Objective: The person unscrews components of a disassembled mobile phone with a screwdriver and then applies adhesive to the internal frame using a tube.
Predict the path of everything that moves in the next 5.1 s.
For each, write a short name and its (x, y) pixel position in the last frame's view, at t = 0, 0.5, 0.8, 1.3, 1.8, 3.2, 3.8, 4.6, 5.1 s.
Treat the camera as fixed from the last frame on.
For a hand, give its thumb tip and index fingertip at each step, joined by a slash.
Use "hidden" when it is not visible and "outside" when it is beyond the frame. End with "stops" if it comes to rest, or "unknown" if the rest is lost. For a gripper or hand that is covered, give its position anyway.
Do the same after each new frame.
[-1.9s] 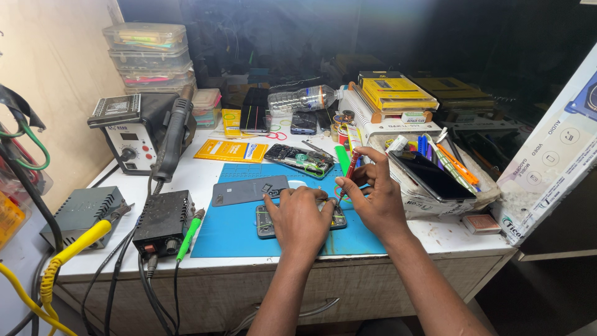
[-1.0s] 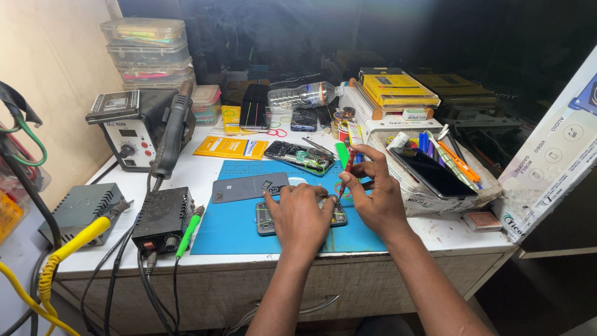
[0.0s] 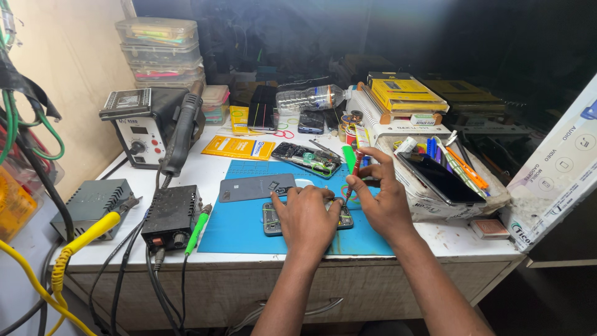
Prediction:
red precision screwdriver: (354, 172) (354, 173) (355, 171) (356, 175) (351, 154) (271, 148) (354, 158) (369, 177) (368, 177)
opened phone with yellow-edged battery: (307, 217) (307, 217) (310, 217) (305, 216) (305, 218) (285, 218) (305, 217) stops
left hand: (340, 204)/(331, 199) (339, 206)/(327, 198) (291, 196)/(283, 191) (276, 206)/(262, 201) (261, 202)/(257, 202) (260, 205)/(254, 209) (266, 203)/(255, 209) (270, 200)/(257, 209) (270, 200)/(257, 210)
right hand: (347, 181)/(362, 151) (353, 177)/(362, 155) (354, 178)/(362, 156) (348, 182)/(366, 154) (344, 160)/(366, 133) (267, 152)/(280, 126) (350, 158)/(379, 136) (360, 182)/(386, 160) (359, 181)/(383, 160)

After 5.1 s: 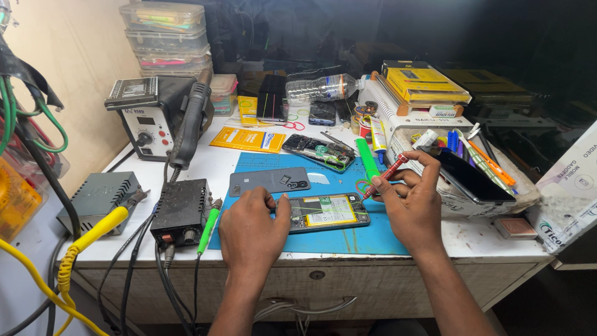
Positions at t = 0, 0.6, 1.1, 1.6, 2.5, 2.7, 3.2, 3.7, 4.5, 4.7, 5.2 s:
red precision screwdriver: (387, 175) (386, 175) (384, 175) (363, 190) (367, 172) (374, 178) (368, 175) (368, 175) (374, 176) (346, 145) (278, 134)
left hand: (283, 198)/(269, 208) (283, 198)/(269, 208) (282, 198)/(269, 209) (276, 201)/(260, 212) (282, 197)/(266, 207) (283, 198)/(268, 207) (283, 198)/(269, 208) (284, 197)/(270, 208) (270, 194)/(264, 204) (271, 198)/(265, 206) (272, 199)/(267, 202)
right hand: (377, 179)/(405, 157) (377, 178)/(404, 156) (376, 179)/(402, 156) (361, 185)/(378, 157) (365, 182)/(379, 148) (361, 186)/(379, 152) (359, 191)/(378, 151) (366, 185)/(379, 153) (360, 185)/(389, 152) (339, 155)/(366, 122) (273, 141)/(284, 112)

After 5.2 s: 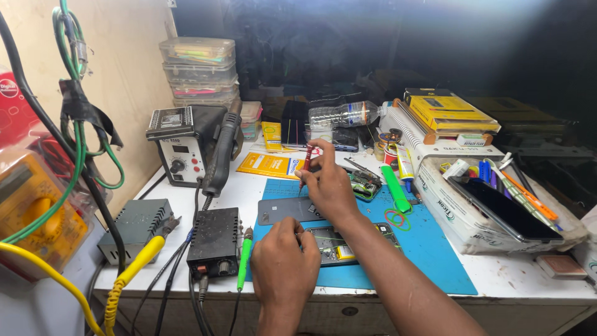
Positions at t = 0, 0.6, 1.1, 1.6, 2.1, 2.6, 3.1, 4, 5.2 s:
red precision screwdriver: (306, 165) (309, 166) (408, 184) (428, 204) (421, 207) (419, 207) (416, 210) (415, 214) (415, 216)
right hand: (301, 172)/(312, 145) (303, 172)/(316, 144) (395, 190)/(428, 161) (416, 210)/(446, 180) (409, 212)/(437, 181) (408, 213)/(432, 182) (407, 215)/(430, 184) (403, 216)/(425, 190) (406, 217)/(424, 195)

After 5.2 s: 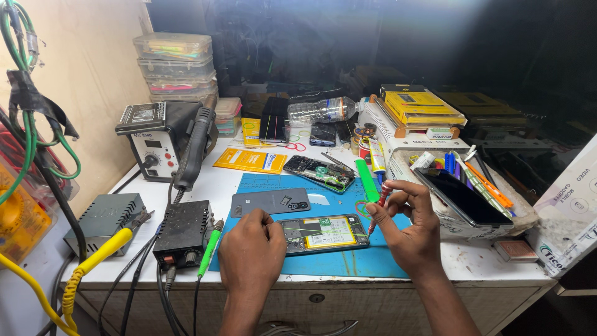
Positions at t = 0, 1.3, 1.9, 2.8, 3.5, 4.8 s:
red precision screwdriver: (380, 204) (376, 206) (388, 199) (345, 164) (308, 170) (294, 164)
small black phone bracket: (286, 201) (286, 201) (286, 201) (286, 201) (298, 183) (298, 188)
left hand: (272, 225)/(267, 229) (272, 225)/(266, 229) (267, 239)/(260, 231) (318, 297)/(288, 264) stops
right hand: (371, 206)/(388, 185) (374, 208)/(384, 187) (384, 203)/(403, 179) (343, 172)/(334, 161) (300, 187)/(305, 177) (289, 166)/(300, 147)

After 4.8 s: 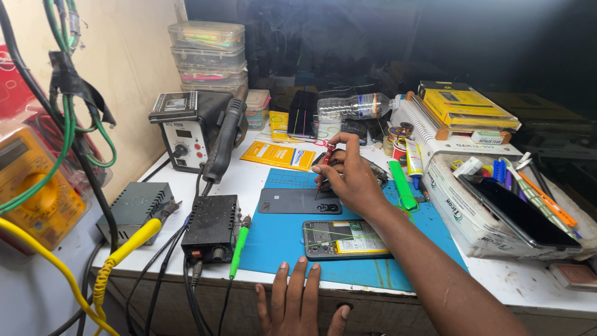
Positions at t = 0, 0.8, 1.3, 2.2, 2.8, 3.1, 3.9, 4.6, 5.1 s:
red precision screwdriver: (325, 163) (367, 186) (371, 207) (433, 201) (436, 202) (437, 201) (373, 215) (366, 217) (363, 217)
left hand: (343, 306)/(313, 269) (343, 304)/(312, 268) (342, 305)/(312, 269) (335, 254)/(312, 206) (319, 256)/(314, 207) (315, 257)/(315, 204) (311, 257)/(313, 214) stops
right hand: (319, 165)/(332, 146) (366, 178)/(388, 164) (371, 198)/(397, 186) (440, 188)/(472, 182) (441, 191)/(473, 185) (442, 191)/(475, 184) (372, 204)/(400, 196) (361, 207)/(391, 199) (361, 210)/(389, 197)

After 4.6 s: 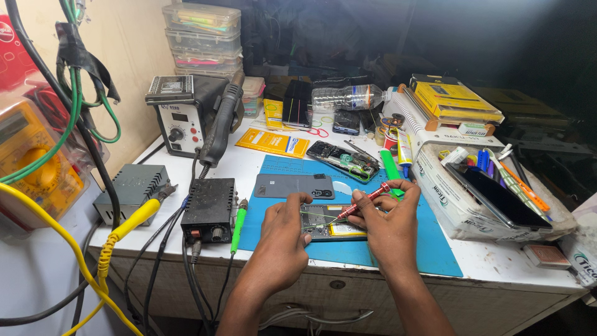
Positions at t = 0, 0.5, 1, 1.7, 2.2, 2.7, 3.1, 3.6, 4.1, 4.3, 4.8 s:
red precision screwdriver: (361, 203) (359, 202) (359, 202) (361, 201) (357, 202) (333, 191) stops
left hand: (305, 238)/(309, 202) (307, 240)/(308, 203) (308, 241)/(323, 223) (310, 242)/(313, 217) (310, 241)/(312, 216) stops
right hand: (357, 192)/(386, 185) (357, 195)/(384, 183) (357, 195)/(384, 182) (359, 195)/(386, 183) (356, 196)/(383, 182) (332, 194)/(344, 168) (333, 198)/(343, 166) (327, 201)/(344, 165) stops

